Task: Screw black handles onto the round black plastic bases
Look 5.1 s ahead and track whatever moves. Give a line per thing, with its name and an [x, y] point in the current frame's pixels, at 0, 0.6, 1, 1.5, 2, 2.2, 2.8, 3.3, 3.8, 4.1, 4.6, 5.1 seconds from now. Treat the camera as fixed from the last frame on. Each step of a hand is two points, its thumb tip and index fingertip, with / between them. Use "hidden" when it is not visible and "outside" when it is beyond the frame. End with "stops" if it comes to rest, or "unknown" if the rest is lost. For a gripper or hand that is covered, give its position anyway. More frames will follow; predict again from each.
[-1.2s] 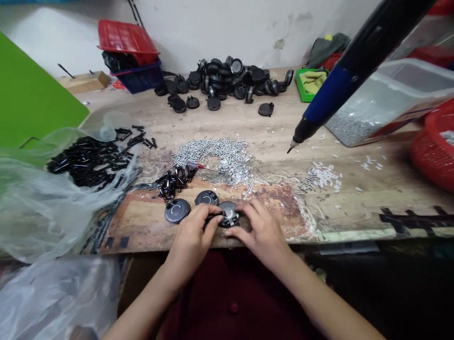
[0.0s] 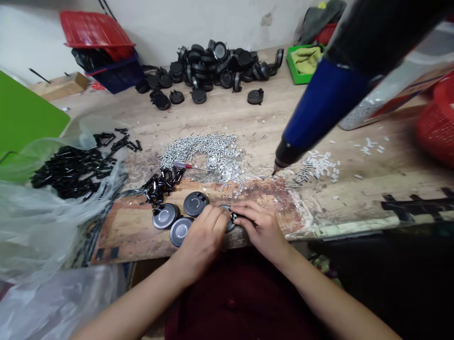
round black plastic base: [227, 218] [227, 218] [230, 232] [230, 280] [226, 258] [231, 254] [236, 243] [219, 215] [219, 204] [223, 198] [225, 201] [222, 207]
black plastic handle: [232, 218] [232, 217] [224, 221] hidden hidden hidden hidden [213, 216] [226, 194] [230, 199] [232, 205] [228, 215]
left hand: [225, 225]/[234, 222] [225, 224]/[230, 226] [220, 228]/[226, 219] [211, 263]/[218, 260] [211, 248]/[216, 243] [216, 244]/[222, 239] [219, 237]/[223, 230] [212, 223]/[216, 214] [200, 167]/[201, 170] [207, 163]/[204, 168] [219, 189]/[222, 188] [215, 200]/[218, 198]
right hand: [238, 216]/[227, 210] [238, 217]/[227, 210] [225, 256]/[237, 208] [226, 319]/[212, 256] [218, 292]/[212, 238] [223, 285]/[217, 233] [227, 273]/[221, 222] [224, 221]/[217, 198] [230, 201]/[226, 189] [233, 195]/[231, 182] [235, 196]/[230, 183] [233, 201]/[226, 186]

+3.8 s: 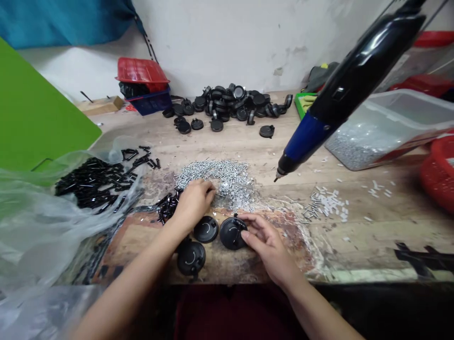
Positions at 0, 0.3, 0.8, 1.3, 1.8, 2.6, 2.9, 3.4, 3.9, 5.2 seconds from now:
round black plastic base: [232, 233] [235, 228] [239, 232] [237, 240] [238, 244] [192, 241] [171, 226] [179, 219] [182, 226] [238, 248]
black plastic handle: [240, 225] [242, 230] [246, 238] [243, 249] [247, 251] [188, 223] [180, 217] [169, 208] [175, 210] [233, 230]
left hand: [215, 192]/[215, 195] [220, 188]/[217, 193] [235, 220]/[238, 219] [231, 231]/[235, 231] [232, 241]/[240, 233] [202, 240]/[196, 222] [167, 223]/[172, 218] [179, 218]/[183, 213] [183, 223]/[186, 215] [246, 248]/[242, 241]
right hand: [243, 233]/[240, 219] [246, 226]/[244, 212] [248, 228]/[245, 214] [248, 234]/[242, 219] [247, 237]/[243, 223] [210, 230]/[207, 227] [211, 182]/[209, 183] [213, 174]/[211, 175] [193, 205]/[182, 208] [300, 179]/[366, 129]

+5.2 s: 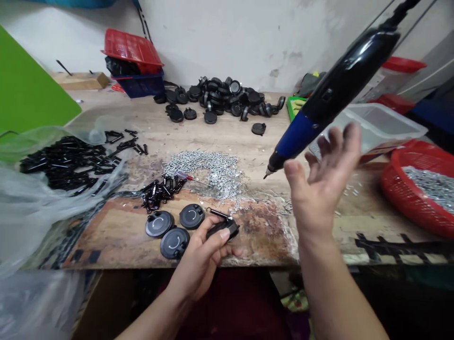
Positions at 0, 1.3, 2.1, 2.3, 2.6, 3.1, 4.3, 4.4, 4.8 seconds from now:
round black plastic base: [223, 231] [216, 239] [214, 245] [215, 246] [217, 242] [216, 243] [102, 234] [95, 233] [109, 228]
black plastic handle: [219, 214] [215, 220] [216, 227] [218, 229] [219, 226] [217, 226] [103, 227] [92, 227] [103, 225]
blue and black electric screwdriver: [330, 96] hidden [319, 283] [320, 286] [334, 273] [332, 169] stops
left hand: [229, 231]/[226, 225] [230, 236]/[224, 232] [233, 246]/[223, 240] [233, 247]/[224, 242] [236, 244]/[224, 239] [234, 245]/[223, 236] [122, 235]/[113, 217] unknown

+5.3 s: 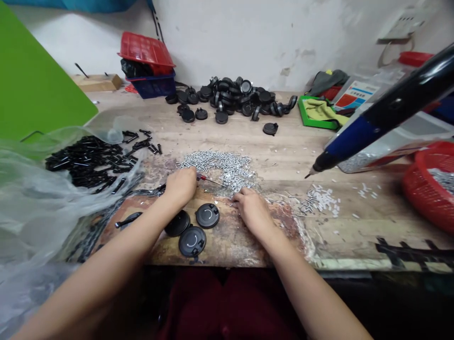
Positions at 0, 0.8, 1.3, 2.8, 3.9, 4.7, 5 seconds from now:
round black plastic base: [192, 242] [192, 242] [192, 242] [193, 241] [203, 244] stops
black plastic handle: hidden hidden [205, 194] [189, 251] [208, 243] stops
left hand: [196, 182]/[193, 178] [199, 183]/[197, 179] [210, 186]/[210, 184] [185, 252]/[188, 247] [204, 248]/[206, 248] [203, 243]/[207, 243] [201, 245]/[206, 244]
right hand: [236, 202]/[233, 205] [253, 205]/[251, 210] [235, 203]/[236, 202] [192, 259]/[199, 246] [213, 246]/[209, 239] stops

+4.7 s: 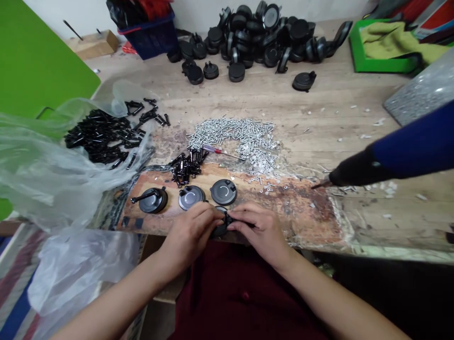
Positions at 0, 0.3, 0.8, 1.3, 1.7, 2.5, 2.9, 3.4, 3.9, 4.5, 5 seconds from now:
round black plastic base: [220, 223] [220, 222] [220, 223] [219, 222] [219, 220] [237, 238] [240, 240] [246, 228] [263, 205] [269, 199] [277, 205]
black plastic handle: [225, 219] [224, 218] [225, 219] [225, 220] [226, 219] hidden hidden [234, 219] [270, 200] [283, 205] [286, 219]
left hand: [219, 220]/[224, 221] [217, 222]/[222, 221] [218, 221]/[223, 221] [217, 229]/[227, 220] [218, 233]/[226, 223] [224, 233]/[231, 221] [226, 231]/[234, 222] [228, 227]/[235, 213] [251, 192]/[257, 189] [257, 168]/[255, 173] [271, 202]/[284, 198]
right hand: [230, 224]/[224, 218] [229, 224]/[224, 219] [229, 223]/[223, 222] [229, 223]/[224, 220] [231, 220]/[223, 221] [226, 266]/[231, 217] [233, 270]/[232, 219] [233, 255]/[241, 202] [271, 208]/[264, 187] [286, 197]/[280, 179] [287, 204]/[285, 184]

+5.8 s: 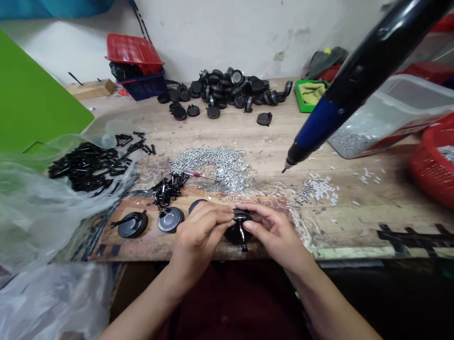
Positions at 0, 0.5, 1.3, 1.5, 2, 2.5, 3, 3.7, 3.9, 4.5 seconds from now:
round black plastic base: [238, 228] [237, 227] [242, 229] [241, 227] [252, 220] [260, 223] [260, 225] [256, 224] [256, 225] [259, 229]
black plastic handle: [243, 236] [240, 236] [246, 232] [250, 231] [259, 229] [269, 227] [270, 230] [261, 236] [260, 238] [263, 243]
left hand: [230, 221]/[235, 222] [224, 233]/[235, 223] [228, 223]/[232, 221] [227, 223]/[232, 221] [225, 223]/[230, 221] [236, 211]/[238, 214] [238, 213]/[239, 214] [251, 218]/[255, 215] [249, 220]/[255, 217] [253, 225]/[257, 226]
right hand: [243, 224]/[237, 207] [240, 225]/[236, 209] [241, 220]/[237, 216] [239, 217]/[237, 219] [251, 212]/[249, 207] [270, 217]/[265, 204] [270, 220]/[265, 208] [260, 223]/[258, 205] [261, 225]/[259, 206] [263, 229]/[259, 211]

